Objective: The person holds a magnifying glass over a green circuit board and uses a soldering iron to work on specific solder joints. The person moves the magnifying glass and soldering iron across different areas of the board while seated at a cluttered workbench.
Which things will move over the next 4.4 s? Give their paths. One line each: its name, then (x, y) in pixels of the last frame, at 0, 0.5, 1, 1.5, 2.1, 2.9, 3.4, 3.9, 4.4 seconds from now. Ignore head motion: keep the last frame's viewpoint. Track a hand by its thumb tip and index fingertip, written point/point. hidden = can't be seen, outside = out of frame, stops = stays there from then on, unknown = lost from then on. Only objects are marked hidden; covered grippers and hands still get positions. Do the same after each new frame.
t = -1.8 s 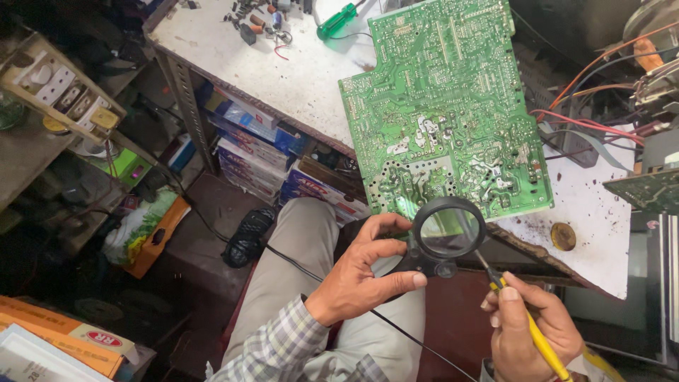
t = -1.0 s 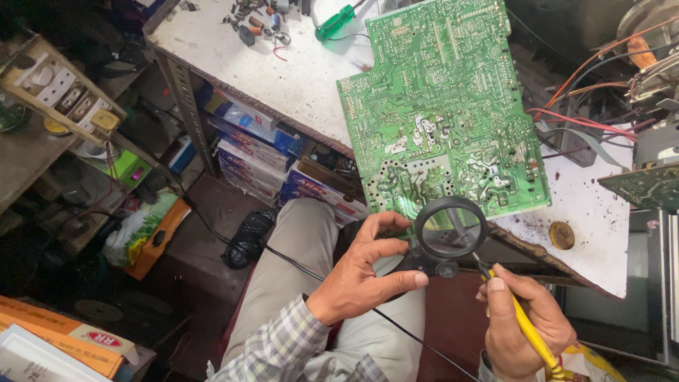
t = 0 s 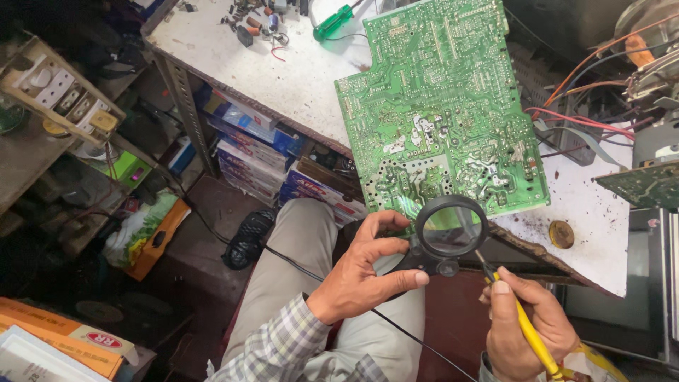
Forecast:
yellow soldering iron: (518, 309) (516, 308) (517, 307) (504, 309) (494, 310) (504, 314) (488, 316) (497, 317) (499, 317)
right hand: (503, 285)/(505, 274) (496, 280)/(502, 268) (499, 278)/(501, 268) (486, 280)/(494, 267) (474, 283)/(483, 266) (486, 285)/(495, 274) (470, 290)/(478, 273) (478, 290)/(486, 273) (481, 291)/(490, 275)

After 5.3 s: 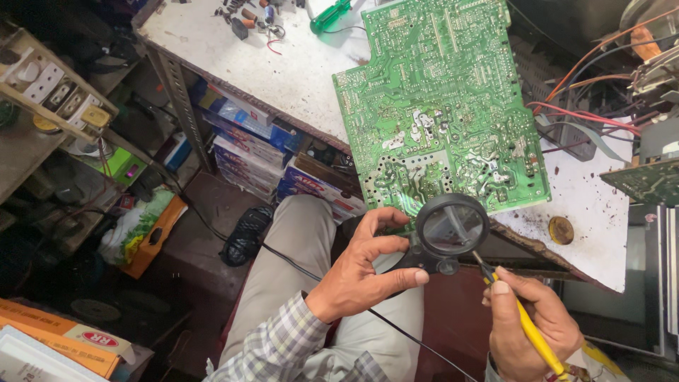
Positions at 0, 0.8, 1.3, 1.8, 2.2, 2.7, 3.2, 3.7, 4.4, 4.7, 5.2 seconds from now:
black magnifying glass: (443, 235) (444, 239) (445, 240) (442, 241) (442, 241) (430, 224) (425, 213) (424, 210) (432, 208) stops
yellow soldering iron: (520, 311) (523, 316) (521, 316) (543, 297) (545, 304) (528, 313) (511, 291) (506, 283) (516, 286) (516, 284) (512, 273)
left hand: (421, 285)/(412, 255) (422, 287)/(414, 261) (422, 288)/(415, 260) (420, 288)/(411, 260) (419, 289)/(411, 263) (413, 274)/(411, 250) (409, 264)/(407, 239) (407, 262)/(407, 239) (414, 258)/(411, 234) stops
right hand: (502, 285)/(505, 273) (511, 289)/(512, 281) (503, 290)/(508, 277) (515, 274)/(519, 260) (523, 279)/(525, 271) (513, 287)/(510, 280) (498, 267)/(499, 257) (492, 258)/(491, 250) (503, 263)/(501, 257) (498, 259)/(500, 250) (492, 247)/(495, 236)

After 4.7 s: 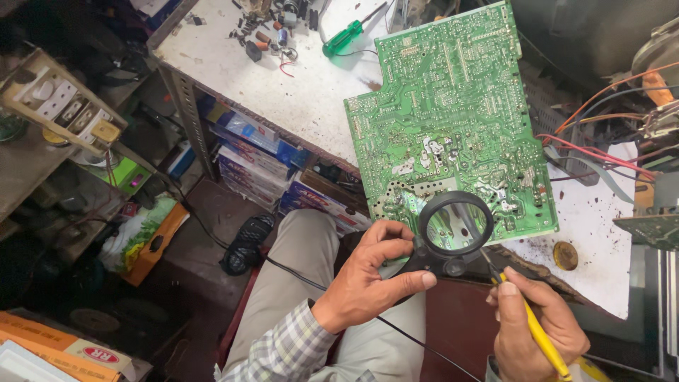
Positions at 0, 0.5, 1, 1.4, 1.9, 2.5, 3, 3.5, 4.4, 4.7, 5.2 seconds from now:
yellow soldering iron: (527, 312) (525, 302) (532, 285) (538, 290) (533, 293) (520, 305) (529, 309) (521, 305) (531, 299) (528, 297) (549, 284)
left hand: (428, 285)/(424, 259) (428, 287)/(422, 263) (426, 284)/(418, 263) (427, 287)/(418, 265) (427, 288)/(419, 266) (427, 289)/(417, 266) stops
right hand: (509, 285)/(511, 276) (504, 274)/(508, 264) (508, 260)/(511, 243) (514, 261)/(520, 247) (512, 267)/(516, 258) (502, 277)/(508, 267) (511, 281)/(513, 273) (506, 280)/(506, 272) (510, 271)/(514, 262) (507, 271)/(512, 263) (519, 260)/(519, 246)

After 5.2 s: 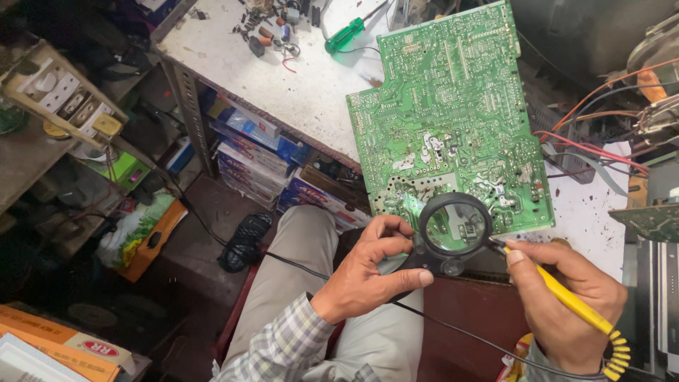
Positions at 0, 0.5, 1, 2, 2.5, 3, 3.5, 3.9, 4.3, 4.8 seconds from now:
yellow soldering iron: (545, 279) (543, 282) (538, 280) (528, 277) (522, 280) (543, 297) (521, 309) (507, 310) stops
right hand: (517, 256)/(517, 242) (520, 258)/(519, 250) (513, 254)/(512, 246) (502, 258)/(504, 241) (496, 262)/(496, 243) (522, 272)/(525, 261) (507, 284)/(507, 278) (491, 286)/(498, 273) stops

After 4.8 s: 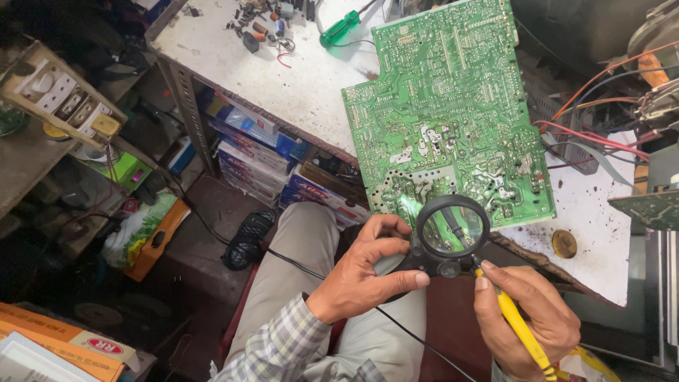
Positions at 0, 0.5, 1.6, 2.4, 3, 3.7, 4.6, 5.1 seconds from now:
yellow soldering iron: (504, 301) (512, 308) (511, 308) (488, 312) (494, 312) (499, 308) (511, 308) (515, 307)
right hand: (488, 277)/(494, 263) (495, 284)/(501, 271) (497, 281)/(502, 269) (471, 285)/(477, 272) (477, 284)/(484, 272) (481, 281)/(488, 268) (498, 285)/(501, 278) (502, 284)/(504, 277)

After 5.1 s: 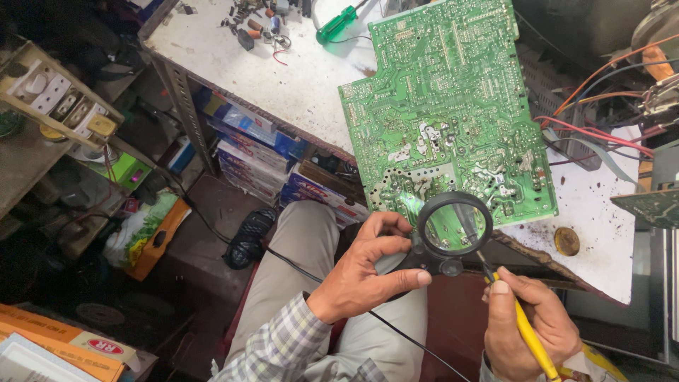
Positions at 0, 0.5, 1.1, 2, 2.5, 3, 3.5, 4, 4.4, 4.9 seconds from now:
black magnifying glass: (446, 233) (448, 234) (449, 230) (453, 228) stops
yellow soldering iron: (517, 308) (516, 307) (517, 302) (534, 291) (537, 285) (537, 283) (546, 285) (548, 278) (552, 275) (552, 281)
left hand: (424, 285)/(412, 259) (426, 284)/(414, 259) (429, 282)/(419, 256) (432, 279)/(422, 257) (433, 278)/(422, 255) stops
right hand: (503, 284)/(505, 277) (501, 283)/(504, 276) (504, 278)/(506, 270) (528, 264)/(518, 267) (536, 264)/(526, 259) (536, 260)/(525, 259) (543, 260)/(532, 260) (544, 257)/(536, 255) stops

